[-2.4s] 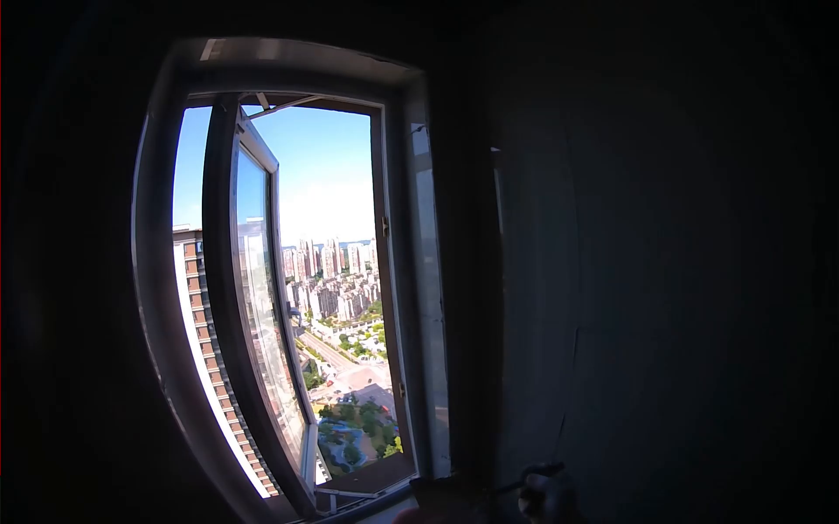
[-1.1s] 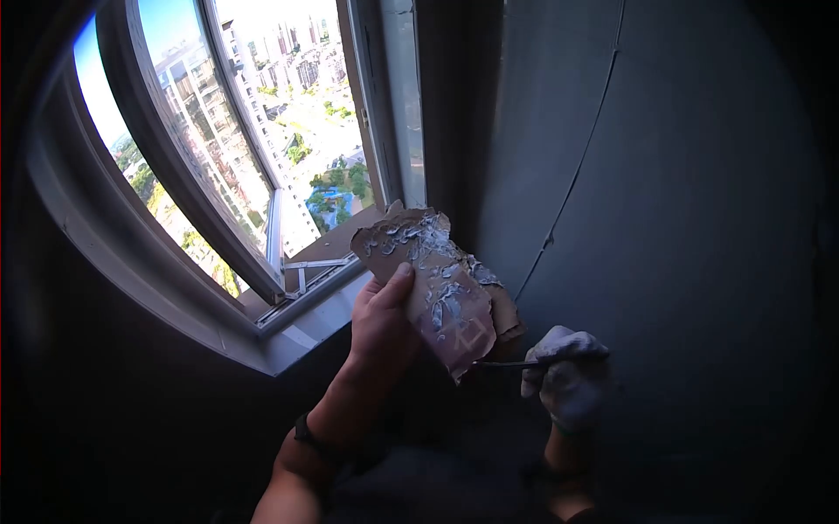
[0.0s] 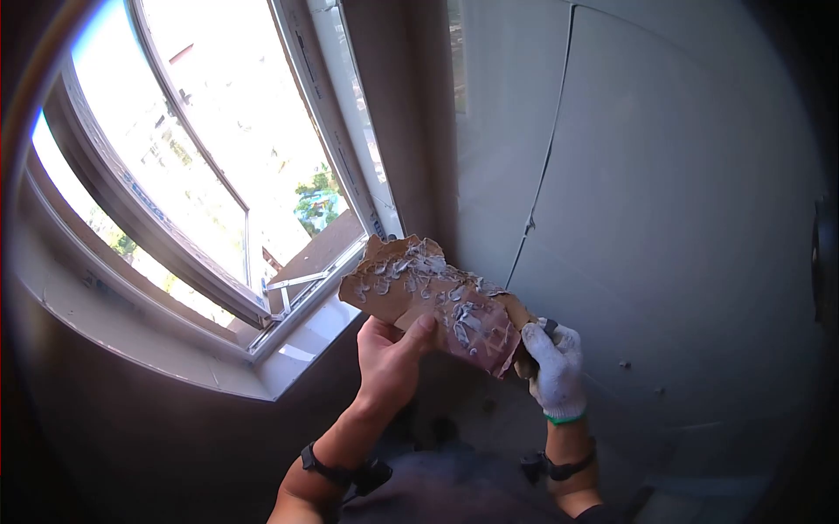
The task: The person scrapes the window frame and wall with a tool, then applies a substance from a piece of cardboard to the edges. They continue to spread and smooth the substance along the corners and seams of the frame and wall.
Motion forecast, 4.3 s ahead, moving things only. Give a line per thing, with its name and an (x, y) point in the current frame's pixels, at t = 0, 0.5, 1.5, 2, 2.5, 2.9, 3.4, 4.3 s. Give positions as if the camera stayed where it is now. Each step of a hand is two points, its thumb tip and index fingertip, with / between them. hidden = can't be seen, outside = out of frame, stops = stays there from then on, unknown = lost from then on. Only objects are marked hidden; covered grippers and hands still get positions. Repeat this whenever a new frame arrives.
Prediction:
torn brown cardboard piece: (435, 299) (454, 324) (460, 337) (439, 315) (442, 324) (434, 328) (403, 324) (413, 402)
dark slim scraper with notched tip: (541, 327) (504, 325) (506, 322) (502, 357) (502, 344) (497, 343) (512, 340) (445, 339)
slim metal spatula with rounded tip: hidden hidden (458, 292) (415, 279) (422, 286) (414, 292) (383, 291) (412, 355)
left hand: (409, 310)/(407, 296) (424, 334)/(431, 310) (447, 342)/(458, 339) (426, 325)/(435, 322) (430, 333)/(439, 328) (427, 339)/(429, 328) (402, 336)/(406, 327) (393, 407)/(410, 384)
right hand: (510, 318)/(497, 336) (493, 325)/(480, 345) (495, 327)/(484, 331) (522, 343)/(508, 337) (514, 332)/(504, 332) (509, 324)/(497, 332) (529, 338)/(517, 334) (457, 341)/(448, 331)

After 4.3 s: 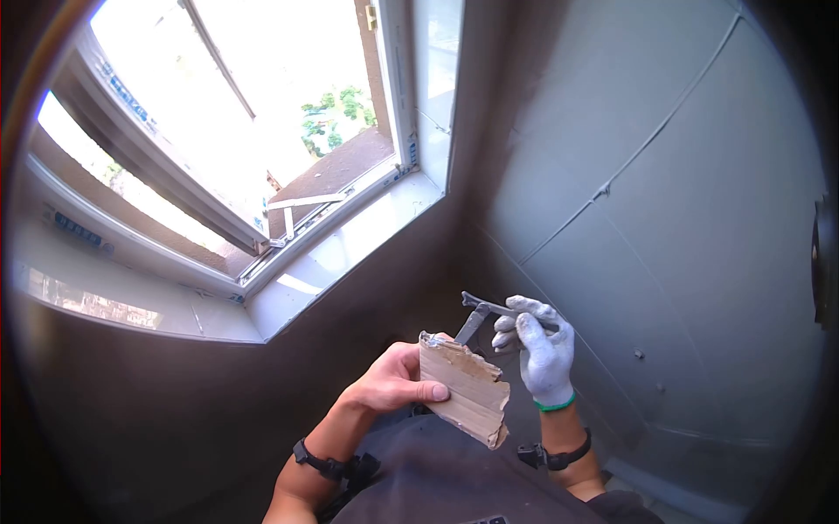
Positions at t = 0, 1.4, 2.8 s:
torn brown cardboard piece: (464, 388) (354, 384) hidden
dark slim scraper with notched tip: (509, 312) (301, 341) hidden
slim metal spatula with rounded tip: (469, 327) (386, 328) hidden
left hand: (441, 394)/(459, 362) (322, 397)/(344, 330) unknown
right hand: (524, 317)/(513, 303) (377, 349)/(367, 343) unknown

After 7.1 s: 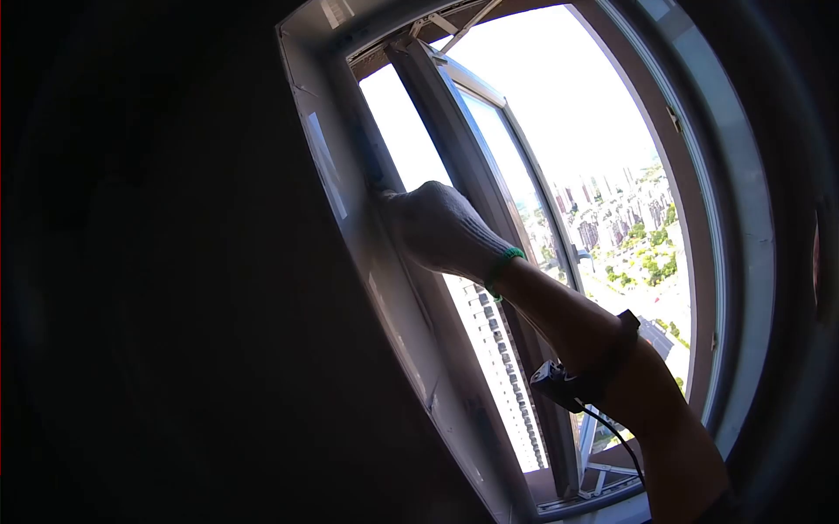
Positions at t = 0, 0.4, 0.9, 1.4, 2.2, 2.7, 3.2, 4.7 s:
slim metal spatula with rounded tip: hidden hidden (482, 422) (498, 460) (516, 501) (514, 501) (505, 465) (485, 456)

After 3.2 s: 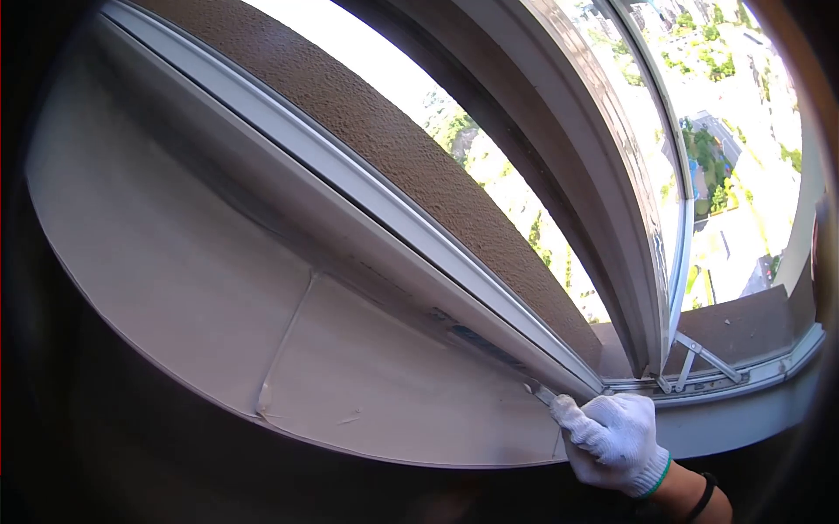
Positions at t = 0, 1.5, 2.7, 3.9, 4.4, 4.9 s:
slim metal spatula with rounded tip: (544, 396) (513, 376) (582, 407) (595, 411) stops
left hand: (468, 504)/(461, 501) (473, 492)/(466, 485) (484, 490)/(487, 482) stops
right hand: (572, 433)/(555, 405) (541, 406)/(524, 389) (605, 429)/(591, 411) (617, 429)/(607, 416) stops

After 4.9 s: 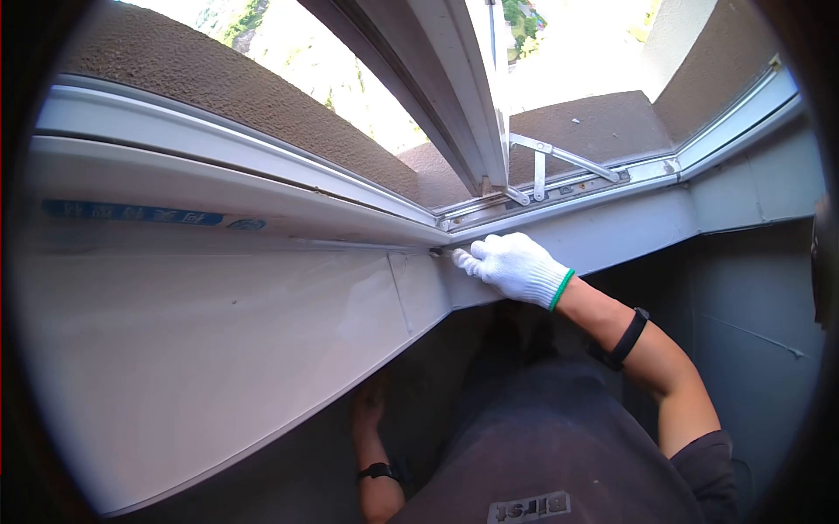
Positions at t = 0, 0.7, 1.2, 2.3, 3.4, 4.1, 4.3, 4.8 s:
torn brown cardboard piece: hidden hidden hidden (437, 396) (401, 395) (402, 391) stops
slim metal spatula with rounded tip: (444, 253) (452, 255) (469, 271) (448, 400) (447, 263) (446, 261) stops
left hand: (373, 385)/(375, 374) (372, 384)/(377, 372) (375, 384)/(375, 370) (428, 404)/(427, 387) (394, 402)/(389, 389) (396, 399)/(390, 385) stops
right hand: (484, 266)/(463, 252) (489, 268)/(477, 256) (494, 284)/(479, 266) (481, 421)/(472, 407) (476, 285)/(461, 265) (474, 281)/(462, 266) (475, 278)/(461, 262) (476, 275)/(467, 258)

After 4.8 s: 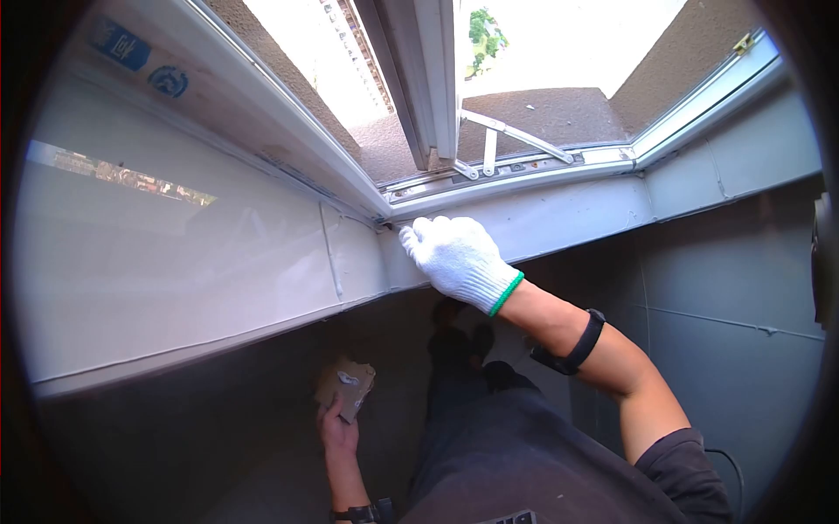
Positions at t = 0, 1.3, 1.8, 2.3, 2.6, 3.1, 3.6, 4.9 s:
torn brown cardboard piece: (345, 386) (350, 381) (351, 382) (366, 380) (377, 379) (363, 375) (344, 390) (351, 378)
slim metal spatula with rounded tip: (393, 228) (500, 208) (584, 190) (569, 236) (398, 375) (412, 406) (403, 248) (387, 231)
left hand: (338, 395)/(332, 379) (342, 391)/(337, 375) (343, 391)/(339, 374) (354, 389)/(354, 373) (366, 389)/(369, 370) (352, 385)/(352, 368) (336, 396)/(332, 383) (342, 384)/(344, 371)
right hand: (422, 250)/(412, 231) (527, 222)/(520, 211) (610, 209)/(601, 197) (592, 255)/(579, 239) (440, 393)/(414, 381) (437, 413)/(423, 403) (437, 279)/(426, 263) (413, 257)/(401, 239)

